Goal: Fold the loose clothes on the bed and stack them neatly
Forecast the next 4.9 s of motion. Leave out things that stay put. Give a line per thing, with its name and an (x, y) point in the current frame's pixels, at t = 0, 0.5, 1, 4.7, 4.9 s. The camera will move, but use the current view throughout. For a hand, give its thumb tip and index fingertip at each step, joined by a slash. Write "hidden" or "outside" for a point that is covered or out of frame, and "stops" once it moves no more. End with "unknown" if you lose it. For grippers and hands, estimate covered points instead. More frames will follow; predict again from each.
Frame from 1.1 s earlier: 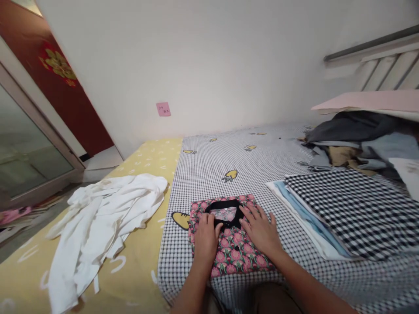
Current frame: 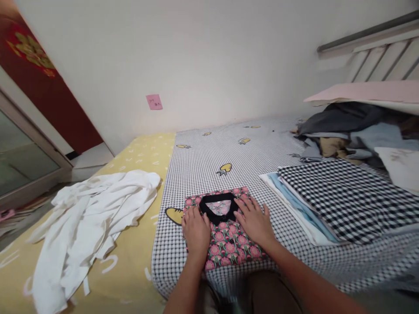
pink floral shirt with black collar: (224, 230) (223, 230) (223, 232) (297, 232) (347, 186)
left hand: (202, 214)/(199, 208) (217, 215)/(211, 202) (173, 220)/(176, 214) unknown
right hand: (236, 211)/(235, 199) (237, 210)/(234, 197) (245, 206)/(242, 192) (354, 206)/(331, 195) (398, 161)/(379, 153)

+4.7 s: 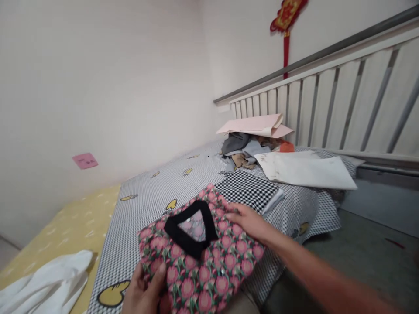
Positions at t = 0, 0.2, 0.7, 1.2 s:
pink floral shirt with black collar: (202, 254) (228, 200) (240, 197) (242, 199)
right hand: (225, 216)/(218, 212) (244, 175)/(239, 172) (252, 171)/(250, 167) (240, 180)/(238, 175)

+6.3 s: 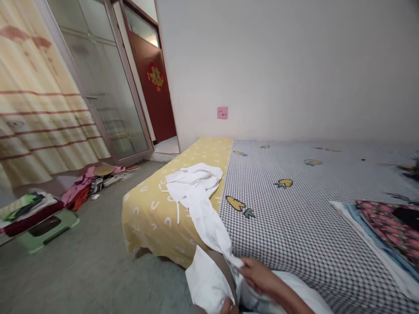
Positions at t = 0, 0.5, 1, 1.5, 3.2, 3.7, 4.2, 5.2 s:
white long-sleeved shirt: (219, 266) (280, 272) (282, 236) (274, 218) (275, 216) (280, 190) (285, 161) (285, 227)

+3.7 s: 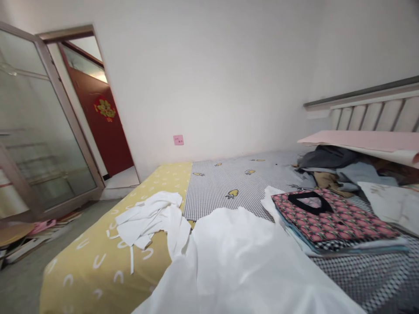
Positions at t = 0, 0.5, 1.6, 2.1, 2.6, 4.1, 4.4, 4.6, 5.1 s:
white long-sleeved shirt: (222, 207) (219, 182) (235, 239) (233, 250) (225, 218) stops

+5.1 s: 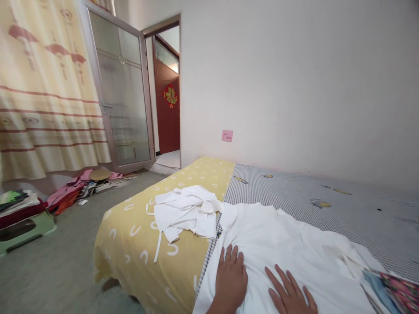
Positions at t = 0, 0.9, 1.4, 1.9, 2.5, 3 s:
white long-sleeved shirt: (278, 260) (278, 260) (278, 260) (279, 250) (281, 254) hidden
left hand: (245, 264)/(243, 252) (245, 264)/(244, 251) (237, 249)/(237, 238) (206, 203)/(204, 199) (188, 181)/(188, 182) unknown

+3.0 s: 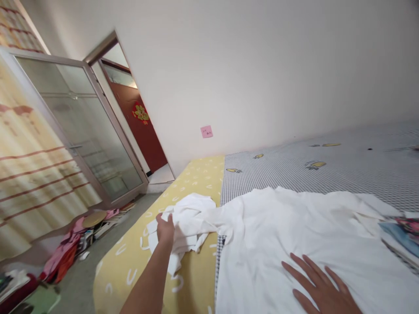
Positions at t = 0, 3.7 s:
right hand: (295, 288)/(281, 265) (391, 280)/(379, 256)

